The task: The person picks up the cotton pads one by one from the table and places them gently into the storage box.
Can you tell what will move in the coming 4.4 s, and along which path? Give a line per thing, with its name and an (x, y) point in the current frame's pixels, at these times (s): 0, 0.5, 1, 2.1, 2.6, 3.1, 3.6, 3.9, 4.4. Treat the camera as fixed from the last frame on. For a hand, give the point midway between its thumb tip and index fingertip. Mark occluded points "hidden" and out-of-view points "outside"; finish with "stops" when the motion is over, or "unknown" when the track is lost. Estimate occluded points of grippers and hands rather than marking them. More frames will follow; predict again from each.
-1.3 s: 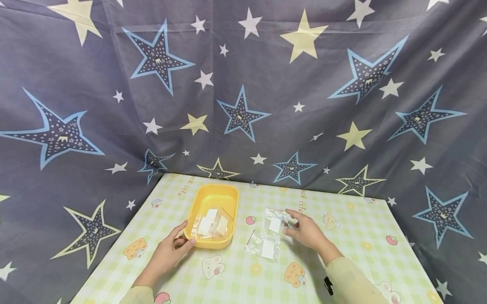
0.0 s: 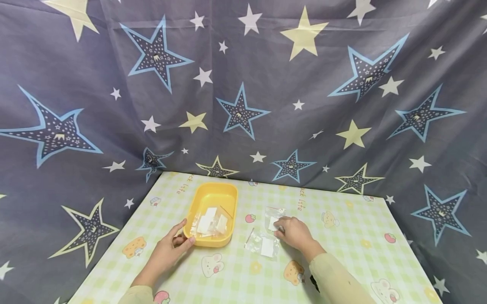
cotton pad in clear bag: (274, 220) (277, 215) (253, 205) (214, 217) stops
cotton pad in clear bag: (263, 245) (263, 245) (263, 245) (263, 245) (263, 245) (261, 244) (263, 244) (263, 241) (243, 219)
right hand: (268, 227) (269, 220) (249, 210) (233, 225) (264, 238) (259, 251) (263, 249) (265, 245) (245, 223)

